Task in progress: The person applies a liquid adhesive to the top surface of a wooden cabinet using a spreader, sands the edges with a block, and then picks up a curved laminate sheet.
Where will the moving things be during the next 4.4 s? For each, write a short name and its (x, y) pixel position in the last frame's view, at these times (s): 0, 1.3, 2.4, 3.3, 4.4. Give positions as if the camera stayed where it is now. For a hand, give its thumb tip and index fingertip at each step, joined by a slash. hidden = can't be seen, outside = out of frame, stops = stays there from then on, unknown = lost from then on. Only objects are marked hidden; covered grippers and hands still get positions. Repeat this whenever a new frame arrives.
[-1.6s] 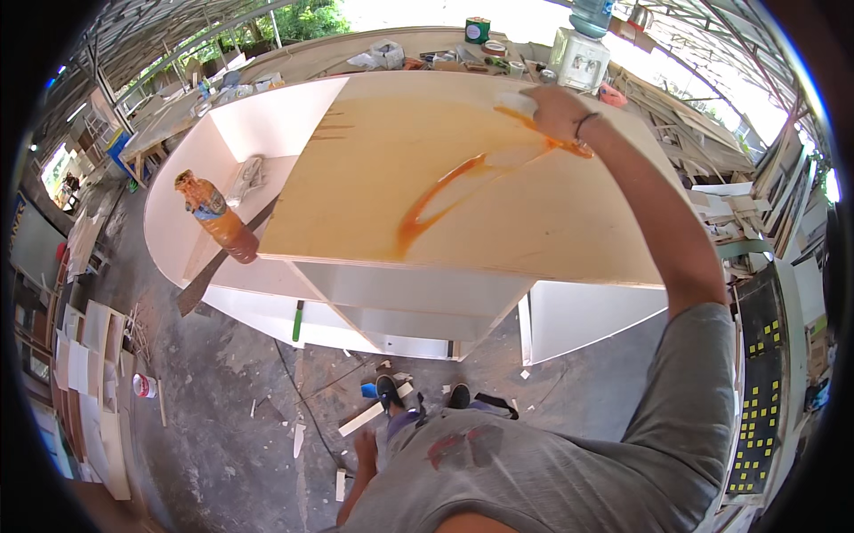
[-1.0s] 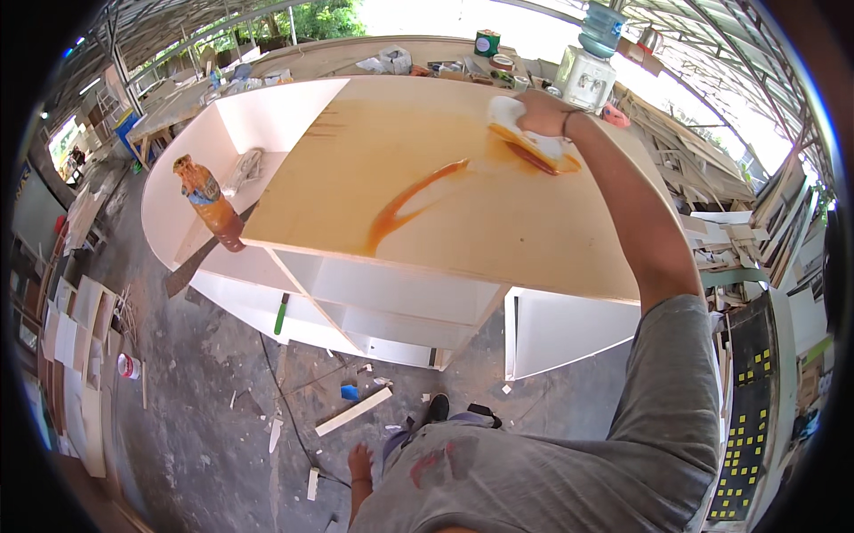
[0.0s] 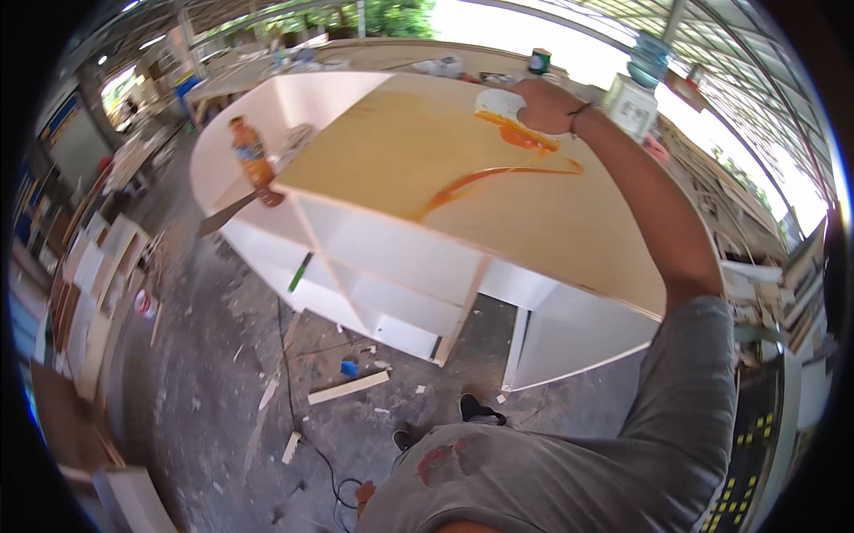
white plastic glue spreader: (507, 115) (392, 241) (421, 257) (529, 179) (543, 202)
left hand: (383, 484)/(375, 480) (386, 468)/(383, 458) (435, 439)/(428, 436) (506, 502)/(503, 502) (519, 472)/(516, 471)
right hand: (521, 111)/(504, 101) (425, 245)/(397, 228) (476, 255)/(450, 253) (539, 187)/(507, 173) (556, 212)/(538, 206)

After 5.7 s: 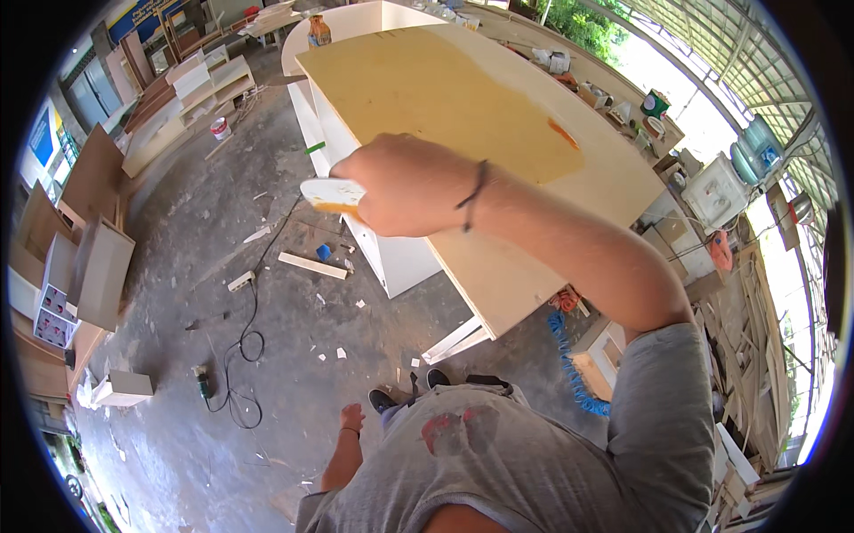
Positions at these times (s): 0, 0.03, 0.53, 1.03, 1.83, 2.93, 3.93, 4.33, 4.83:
white plastic glue spreader: (335, 195) (340, 191) (530, 138) (514, 134) (521, 142) (530, 116) (561, 114) (558, 210) (579, 129)
left hand: (366, 414)/(363, 412) (367, 416)/(363, 413) (393, 432)/(386, 425) (404, 440)/(399, 435) (475, 495)/(468, 494) (492, 467)/(485, 465) (491, 449)/(486, 449) (509, 444)/(502, 443) (516, 437)/(509, 437)
right hand: (386, 199)/(367, 187) (393, 193)/(375, 180) (567, 157)/(546, 144) (532, 144)/(511, 129) (532, 147)/(508, 132) (556, 128)/(526, 114) (570, 116)/(546, 97) (575, 213)/(548, 213) (591, 138)/(573, 125)

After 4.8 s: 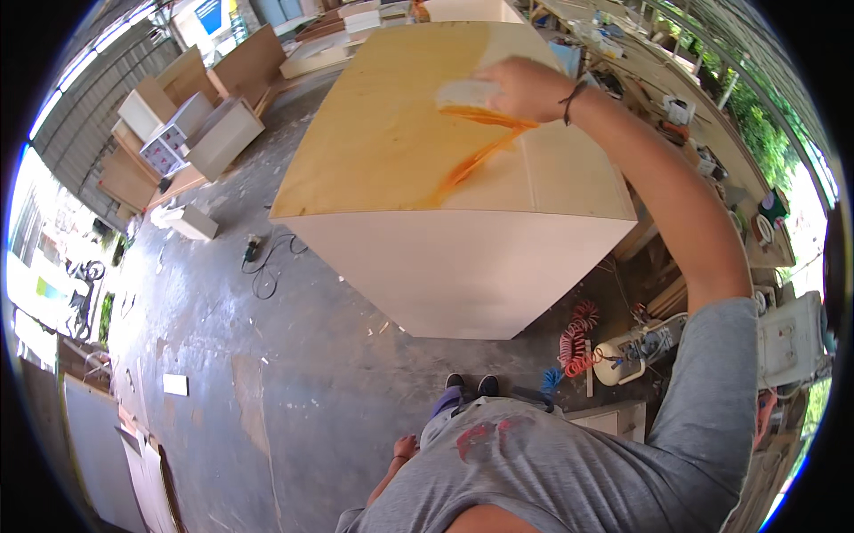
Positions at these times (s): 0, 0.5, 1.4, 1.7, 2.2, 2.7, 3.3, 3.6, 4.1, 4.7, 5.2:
white plastic glue spreader: (471, 99) (427, 229) (497, 233) (538, 82) (534, 133) (531, 184) (469, 124) (514, 200) (491, 153) (590, 202) (674, 258)
left hand: (418, 439)/(415, 435) (408, 407)/(407, 407) (413, 412)/(411, 411) (460, 347)/(442, 338) (569, 285)/(502, 269) (565, 274)/(502, 288) (551, 278)/(504, 299) (544, 290)/(506, 298) (542, 295)/(530, 303) (541, 294)/(531, 301) (550, 302)/(525, 321)
right hand: (487, 109)/(471, 95) (456, 219)/(435, 214) (529, 215)/(500, 208) (565, 96)/(543, 73) (563, 131)/(538, 121) (555, 166)/(539, 172) (493, 118)/(478, 119) (530, 183)/(517, 193) (505, 138)/(487, 152) (573, 239)/(562, 243) (663, 235)/(649, 251)

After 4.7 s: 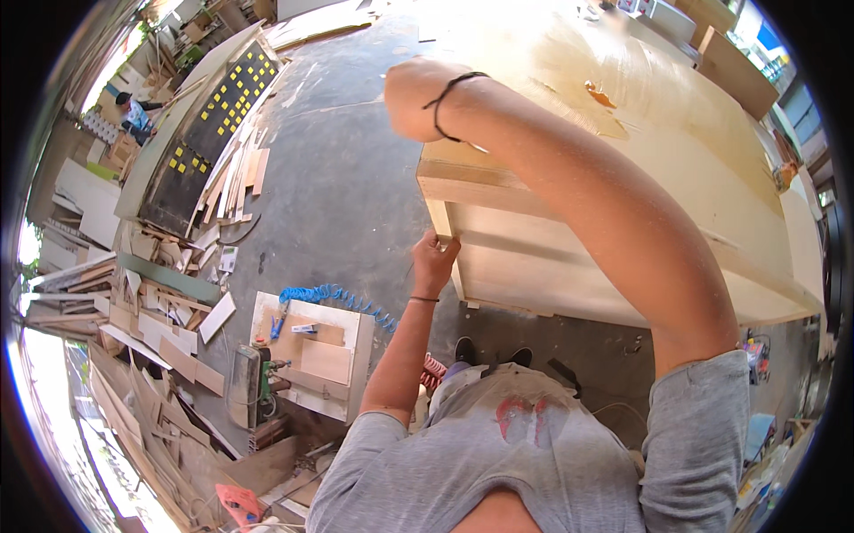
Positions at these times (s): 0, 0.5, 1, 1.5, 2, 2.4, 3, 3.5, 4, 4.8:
white plastic glue spreader: (410, 62) (326, 98) (572, 110) (566, 82) (471, 189) (601, 109) (643, 96) (597, 223) (671, 117) (707, 144)
left hand: (455, 238)/(452, 231) (455, 268)/(442, 243) (410, 385)/(406, 383) (420, 354)/(421, 351) (420, 366)/(421, 368) (432, 382)/(434, 380) (434, 373)/(435, 365) (434, 395)/(436, 390) (446, 381)/(448, 376) (456, 381)/(460, 374)
right hand: (421, 113)/(426, 116) (363, 127)/(360, 121) (615, 123)/(588, 102) (588, 89)/(568, 73) (529, 186)/(493, 173) (626, 125)/(608, 110) (673, 119)/(651, 100) (655, 236)/(627, 227) (691, 128)/(675, 107) (724, 153)/(710, 132)

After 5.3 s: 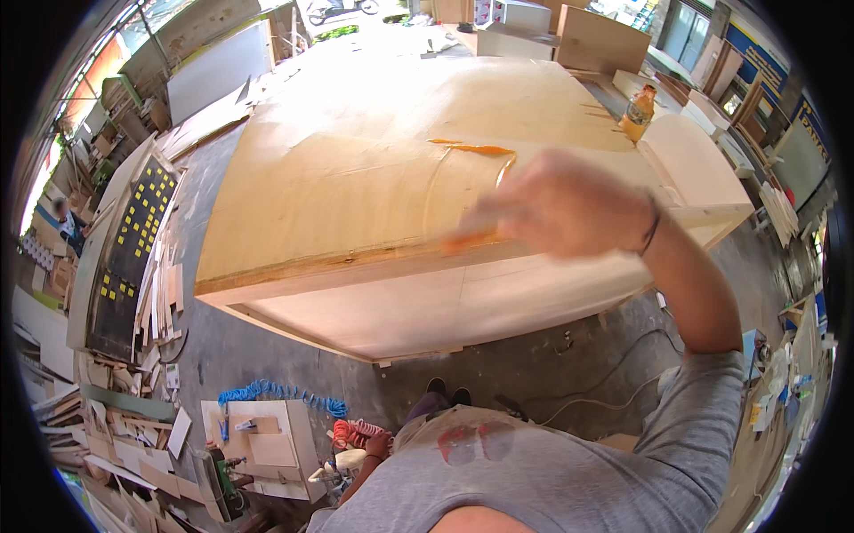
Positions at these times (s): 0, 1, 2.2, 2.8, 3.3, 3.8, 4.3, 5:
white plastic glue spreader: (472, 236) (583, 170) (367, 160) (609, 134) (453, 114) (450, 144) (501, 133) (496, 142)
left hand: (390, 443)/(392, 435) (388, 414)/(390, 403) (402, 430)/(400, 425) (448, 424)/(443, 422) (444, 422)/(446, 425) (450, 438)/(446, 440) (432, 419)/(433, 420) (437, 425)/(435, 425)
right hand: (515, 216)/(476, 209) (619, 187)/(597, 166) (410, 127)/(383, 142) (625, 140)/(605, 139) (430, 104)/(428, 102) (495, 121)/(456, 143) (519, 147)/(519, 143) (524, 153)/(500, 150)

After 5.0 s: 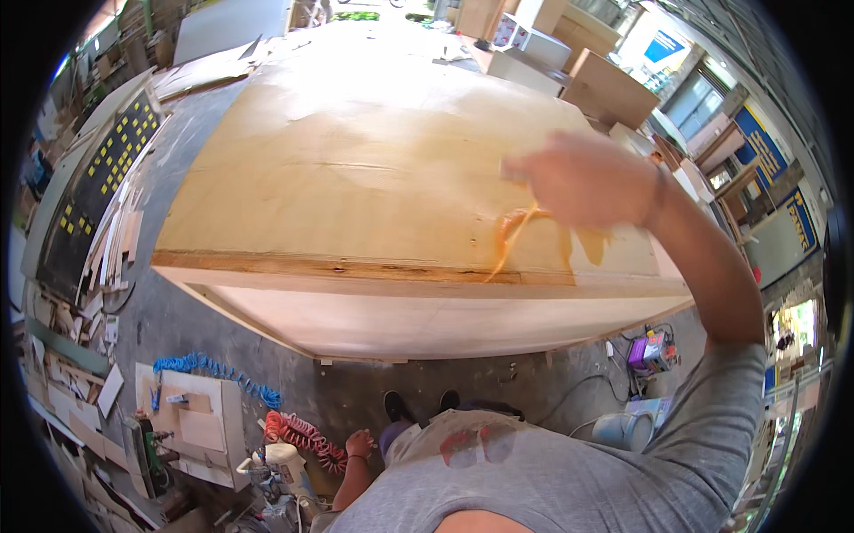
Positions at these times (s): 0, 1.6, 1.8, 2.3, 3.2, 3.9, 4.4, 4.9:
white plastic glue spreader: (520, 180) (582, 205) (606, 250) (566, 224) (648, 213) (588, 236) (660, 261) (618, 271)
left hand: (373, 435)/(371, 435) (406, 442)/(403, 442) (410, 451)/(407, 451) (425, 462)/(423, 462) (434, 443)/(433, 445) (442, 455)/(439, 456) (439, 448)/(433, 447) (435, 446)/(430, 446)
right hand: (547, 200)/(521, 189) (618, 213)/(594, 203) (638, 243)/(611, 243) (597, 199)/(569, 213) (672, 209)/(655, 208) (618, 219)/(594, 227) (681, 250)/(664, 256) (644, 273)/(628, 265)

